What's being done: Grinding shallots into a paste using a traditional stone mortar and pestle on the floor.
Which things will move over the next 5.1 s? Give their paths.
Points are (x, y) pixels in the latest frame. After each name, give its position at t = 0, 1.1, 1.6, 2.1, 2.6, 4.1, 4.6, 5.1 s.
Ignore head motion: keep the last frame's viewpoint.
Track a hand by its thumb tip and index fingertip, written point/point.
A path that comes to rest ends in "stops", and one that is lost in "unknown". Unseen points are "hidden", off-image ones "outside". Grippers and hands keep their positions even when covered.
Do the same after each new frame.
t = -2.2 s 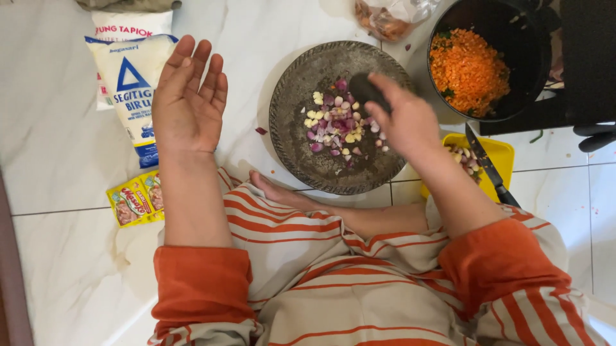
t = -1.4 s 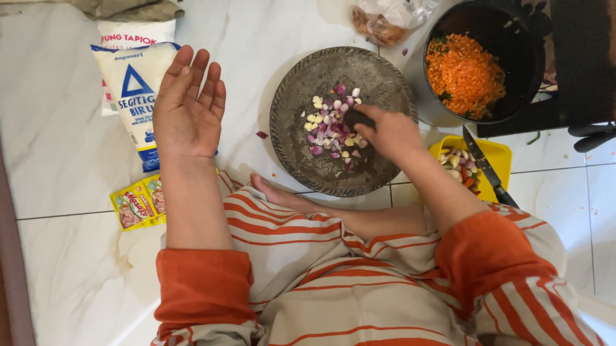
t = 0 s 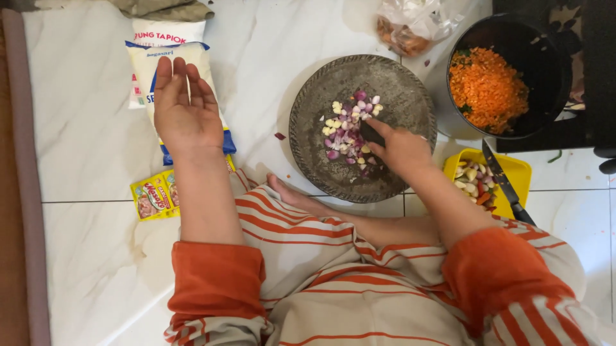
dark stone pestle: (372, 134) (361, 148) (364, 145) (365, 147) (365, 149) (374, 149) (374, 155) (372, 155)
left hand: (177, 79)/(166, 61) (194, 74)/(192, 53) (195, 74)/(194, 54) (198, 75)/(198, 55) stops
right hand: (372, 143)/(374, 115) (364, 153)/(364, 130) (366, 154)/(367, 130) (366, 157)/(367, 134) (367, 159)/(366, 136) (376, 155)/(377, 137) stops

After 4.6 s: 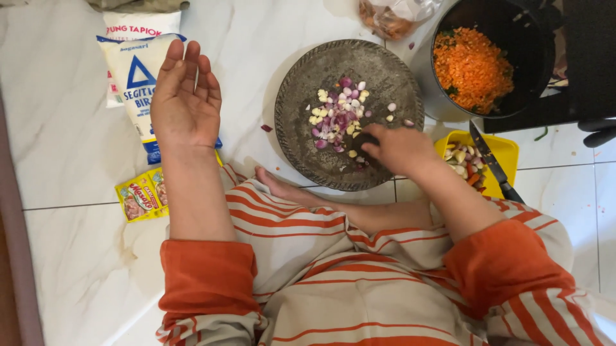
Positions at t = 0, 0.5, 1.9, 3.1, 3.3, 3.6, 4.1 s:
dark stone pestle: (366, 143) (364, 143) (375, 122) (387, 102) (383, 115) (401, 103) (372, 99)
left hand: (180, 66)/(178, 45) (182, 68)/(180, 47) (185, 67)/(183, 47) (186, 66)/(184, 45) (187, 68)/(184, 46) (186, 68)/(184, 46) (192, 69)/(189, 48)
right hand: (368, 148)/(370, 131) (365, 146)/(367, 129) (380, 132)/(377, 111) (388, 114)/(388, 91) (385, 126)/(386, 104) (399, 114)/(399, 91) (371, 116)/(376, 88)

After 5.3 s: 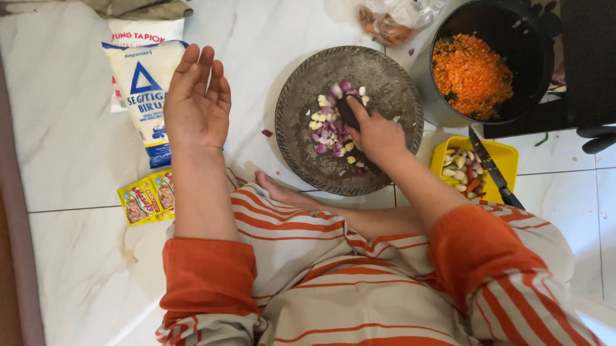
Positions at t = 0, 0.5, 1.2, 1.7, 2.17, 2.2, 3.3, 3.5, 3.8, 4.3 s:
dark stone pestle: (349, 112) (360, 100) (362, 119) (360, 117) (363, 118) (362, 120) (362, 117) (372, 112) (371, 143) (365, 144)
left hand: (195, 70)/(193, 49) (206, 67)/(205, 47) (247, 22)/(250, 3) (247, 37)/(249, 36) (265, 48)/(265, 46) (270, 48)/(265, 50) (274, 58)/(259, 32) (168, 76)/(162, 61) (175, 55)/(171, 39) (182, 56)/(182, 39)
right hand: (349, 127)/(356, 92) (361, 113)/(367, 82) (363, 128)/(362, 109) (359, 126)/(361, 102) (360, 125)/(363, 105) (359, 126)/(363, 107) (363, 131)/(361, 104) (374, 117)/(378, 98) (376, 152)/(376, 126) (369, 151)/(367, 125)

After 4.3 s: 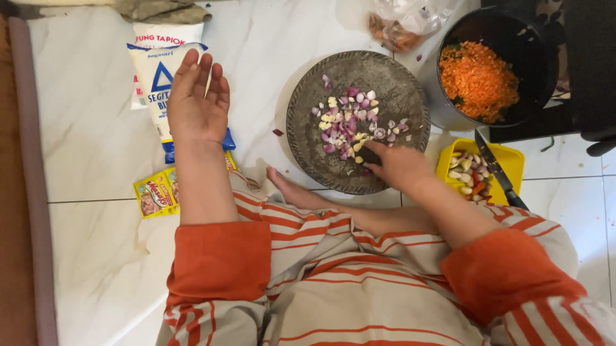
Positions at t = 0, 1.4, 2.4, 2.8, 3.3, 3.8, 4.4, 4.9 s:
dark stone pestle: (371, 156) (372, 114) (355, 117) (359, 129) (362, 139) (363, 146) (362, 143) (361, 131)
right hand: (374, 163)/(372, 137) (374, 129)/(376, 101) (356, 134)/(361, 107) (360, 136)/(363, 116) (361, 147)/(363, 130) (364, 153)/(368, 135) (365, 152)/(370, 131) (363, 139)/(367, 120)

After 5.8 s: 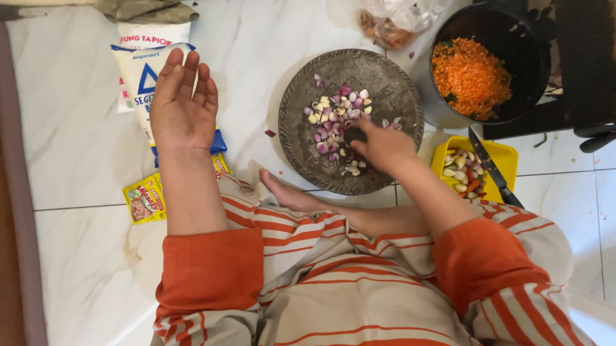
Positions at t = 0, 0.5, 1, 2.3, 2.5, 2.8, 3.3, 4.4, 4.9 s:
dark stone pestle: (355, 136) (350, 135) (353, 127) (364, 109) (365, 114) (371, 111) (379, 94) (369, 92) (368, 91)
purple shallot slice: hidden hidden hidden hidden hidden hidden hidden (207, 48) (228, 49)
left hand: (177, 70)/(177, 53) (182, 71)/(181, 54) (183, 71)/(182, 53) (182, 70)/(182, 53) (184, 71)/(183, 53) (183, 73)/(183, 55) (182, 73)/(180, 55) (161, 44)/(155, 30) (210, 46)/(210, 41)
right hand: (356, 142)/(359, 124) (353, 144)/(357, 123) (354, 138)/(359, 118) (365, 117)/(372, 96) (364, 126)/(372, 101) (371, 115)/(377, 91) (379, 100)/(384, 80) (370, 103)/(375, 78) (367, 94)/(374, 74)

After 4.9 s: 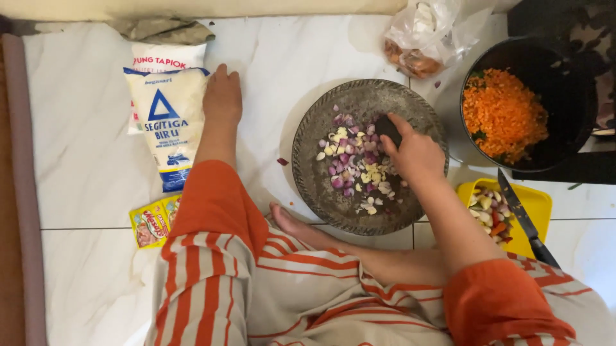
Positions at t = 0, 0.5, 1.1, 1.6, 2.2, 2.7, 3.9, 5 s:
dark stone pestle: (388, 130) (388, 129) (414, 138) (367, 168) (384, 157) (376, 166) (382, 144) (382, 144)
round stone mortar: (370, 157) (370, 157) (370, 157) (370, 157) (370, 157) (370, 157) (367, 118) (364, 125)
purple shallot slice: (247, 90) (264, 88) hidden hidden hidden hidden hidden hidden
left hand: (231, 85)/(230, 79) (266, 103)/(266, 96) (268, 108)/(255, 77) (169, 110)/(168, 93) (168, 112)/(166, 93) (201, 110)/(201, 90) (287, 106)/(285, 108) (274, 112)/(268, 110)
right hand: (387, 138)/(395, 116) (385, 139)/(395, 118) (414, 160)/(423, 127) (371, 182)/(371, 155) (382, 168)/(389, 145) (380, 180)/(380, 151) (416, 181)/(432, 152) (391, 209)/(388, 204)

